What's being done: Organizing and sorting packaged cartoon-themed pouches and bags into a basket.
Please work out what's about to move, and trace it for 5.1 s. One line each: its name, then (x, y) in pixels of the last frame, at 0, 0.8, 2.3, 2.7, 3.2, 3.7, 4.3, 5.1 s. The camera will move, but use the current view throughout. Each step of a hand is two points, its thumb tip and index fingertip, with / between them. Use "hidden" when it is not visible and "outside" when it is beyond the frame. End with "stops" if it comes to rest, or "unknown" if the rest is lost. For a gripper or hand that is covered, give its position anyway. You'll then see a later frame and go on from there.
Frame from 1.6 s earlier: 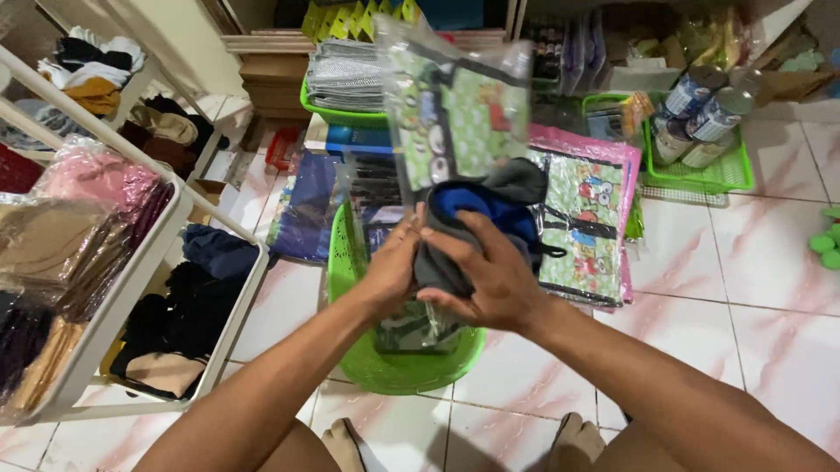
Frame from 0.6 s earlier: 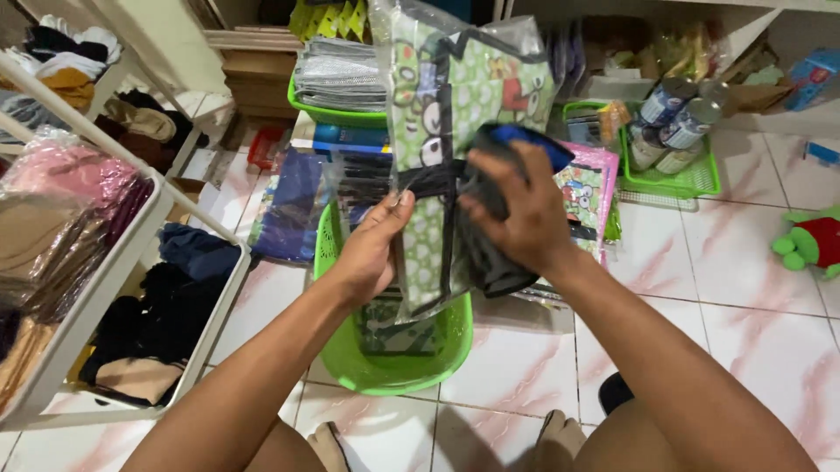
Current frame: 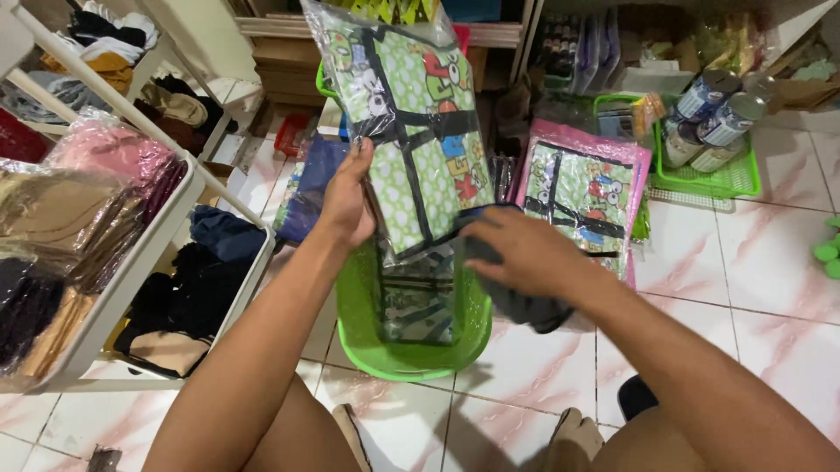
grey and blue cloth: (514, 278) (527, 340) stops
wrapped green frog-print bag: (409, 128) (451, 178) (427, 249) (426, 250) (417, 245) (413, 241) (407, 249) (403, 247)
left hand: (367, 142)/(387, 136) (386, 189)/(391, 191) (400, 265)/(369, 242) (403, 279)/(369, 245) (397, 265)/(358, 233) (390, 260)/(352, 239) (361, 252)/(343, 246) (346, 259)/(357, 260)
right hand: (470, 268)/(465, 234) (511, 201)/(526, 165) (456, 264)/(482, 239) (446, 271)/(480, 239) (448, 263)/(466, 232) (460, 263)/(464, 247) (464, 258)/(467, 233) (459, 245)/(464, 227)

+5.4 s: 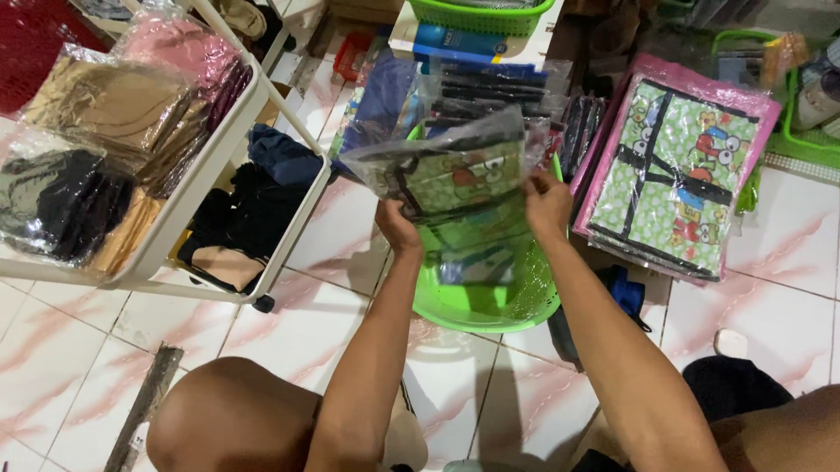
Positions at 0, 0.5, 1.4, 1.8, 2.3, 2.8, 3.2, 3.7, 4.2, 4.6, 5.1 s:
grey and blue cloth: (612, 302) (612, 302) (612, 302) (612, 302) (612, 302) (612, 302) (612, 302) (612, 302) (612, 302) (612, 302) (582, 350)
wrapped green frog-print bag: (449, 190) (475, 213) (477, 252) (477, 252) (477, 252) (477, 252) (477, 252) hidden hidden hidden hidden
wrapped blue striped cartoon bag: (478, 266) (657, 113) (667, 126) (559, 112) (580, 109) (473, 218) (482, 217) (474, 224) (475, 208) (475, 194) (464, 209)
left hand: (395, 199)/(399, 209) (416, 205)/(416, 211) (609, 85)/outside (441, 76)/(442, 65) (452, 157)/(424, 105) (450, 207)/(437, 182) (450, 221)/(433, 197) (436, 207)/(412, 184) (437, 274)/(449, 230) (450, 235)/(453, 210) (532, 248)/(515, 245)
right hand: (526, 181)/(528, 177) (752, 99)/(748, 98) (746, 35)/(742, 53) (659, 99)/(731, 41) (632, 117)/(671, 80) (520, 212)/(534, 179) (536, 198)/(538, 187) (511, 236)/(511, 216) (502, 277)/(483, 244) (494, 245)/(488, 231) (571, 287)/(580, 281)

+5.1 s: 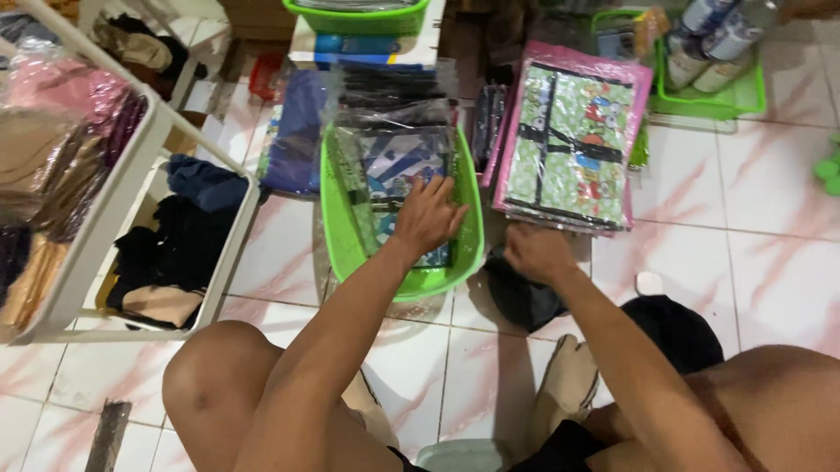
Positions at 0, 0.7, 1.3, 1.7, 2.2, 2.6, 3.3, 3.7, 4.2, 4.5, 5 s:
grey and blue cloth: (522, 291) (558, 256) (615, 213) (648, 59) (491, 94) (543, 79) (522, 54) (528, 36) (439, 112) (424, 161) (558, 94)
wrapped green frog-print bag: (571, 144) (571, 144) (576, 152) (579, 151) (502, 188) (460, 132) (457, 128) (455, 142) (396, 70) (395, 51) (403, 74)
left hand: (463, 211)/(449, 213) (512, 190)/(497, 189) (555, 193)/(537, 193) (557, 150)/(558, 85) (475, 172)/(483, 151) (452, 147)/(457, 132) (454, 144)/(457, 128) (458, 167)/(463, 157) (379, 81)/(412, 92) (342, 67)/(380, 62) (347, 65)/(386, 62)
right hand: (509, 243)/(516, 236) (546, 239)/(543, 209) (603, 206)/(629, 197) (610, 78)/(641, 42) (471, 169)/(480, 90) (533, 110)/(564, 63) (511, 110)/(531, 69) (507, 79)/(549, 6) (447, 173)/(455, 120) (465, 225)/(424, 185) (548, 75)/(552, 54)

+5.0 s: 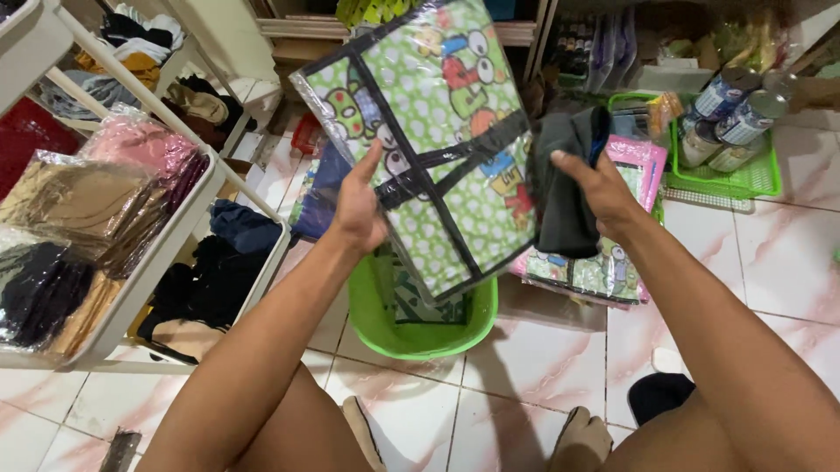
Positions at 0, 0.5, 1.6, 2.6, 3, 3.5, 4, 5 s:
grey and blue cloth: (568, 181) (531, 191) (580, 184) (508, 207) (561, 294) (522, 371) stops
wrapped green frog-print bag: (427, 151) (436, 116) (489, 217) (408, 115) (413, 137) (465, 187) (441, 248) (435, 259)
left hand: (377, 142)/(412, 139) (451, 168)/(436, 147) (458, 203)/(478, 220) (338, 120)/(362, 109) (331, 132)/(360, 131) (401, 185)/(415, 200) (396, 258)/(379, 235) (397, 275)/(375, 274)
right hand: (561, 158)/(566, 138) (507, 221)/(510, 175) (588, 147)/(597, 128) (545, 242)/(511, 212) (549, 309)/(532, 271) (517, 198)/(524, 176) (490, 260)/(501, 257) (481, 252)/(490, 245)

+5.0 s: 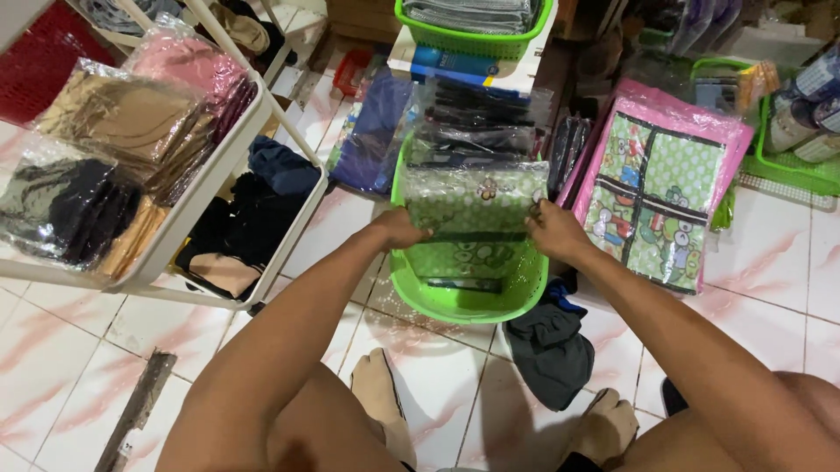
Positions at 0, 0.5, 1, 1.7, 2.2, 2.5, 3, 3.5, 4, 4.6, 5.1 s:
grey and blue cloth: (550, 346) (550, 346) (550, 346) (550, 346) (550, 346) (550, 346) (550, 346) (550, 346) (550, 346) (550, 346) (577, 313)
wrapped blue striped cartoon bag: (462, 283) (462, 283) (462, 283) (469, 227) (464, 246) (464, 237) (463, 227) (473, 218) stops
wrapped green frog-print bag: (472, 223) (521, 122) (606, 36) (570, 35) (468, 159) (464, 151) (464, 143) stops
left hand: (432, 235)/(408, 232) (407, 127)/(406, 113) (422, 178)/(411, 129) (427, 196)/(439, 180) (416, 221)/(426, 214) (422, 214)/(429, 185) (424, 232)/(427, 169) (470, 190)/(468, 152) (507, 226)/(514, 201) (522, 248)/(529, 229) (591, 217)/(588, 209)
right hand: (525, 221)/(534, 215) (582, 123)/(592, 118) (678, 54)/(692, 51) (658, 50)/(664, 50) (522, 181)/(528, 162) (533, 163)/(531, 155) (513, 243)/(508, 207) (599, 214)/(607, 188) (597, 259)/(602, 230) (550, 358)/(521, 305) (581, 295)/(587, 274)

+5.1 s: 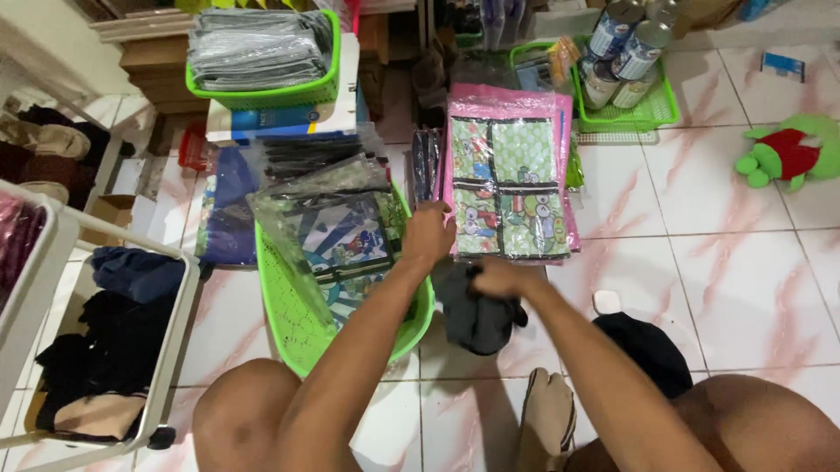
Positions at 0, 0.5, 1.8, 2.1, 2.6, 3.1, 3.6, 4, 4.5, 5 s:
grey and blue cloth: (475, 308) (535, 256) (393, 180) (455, 165) (350, 228) (440, 121) (456, 104) (378, 205) (492, 209) (506, 104)
wrapped green frog-print bag: (508, 186) (504, 181) (432, 246) (375, 198) (389, 181) (396, 219) (394, 203) (349, 158) (402, 171) (354, 157)
left hand: (451, 218)/(447, 211) (474, 228)/(446, 204) (397, 292)/(413, 263) (356, 257)/(362, 221) (359, 261)/(370, 205) (385, 279)/(402, 244) (363, 265)/(377, 226) (354, 227)/(345, 180) (328, 194)/(311, 168) (298, 188)/(298, 168)
right hand: (474, 290)/(476, 267) (544, 249)/(558, 228) (429, 205)/(395, 143) (471, 171)/(467, 112) (386, 247)/(354, 204) (461, 136)/(478, 74) (477, 116)/(481, 54) (389, 210)/(403, 152) (464, 167)/(449, 129) (507, 93)/(511, 69)

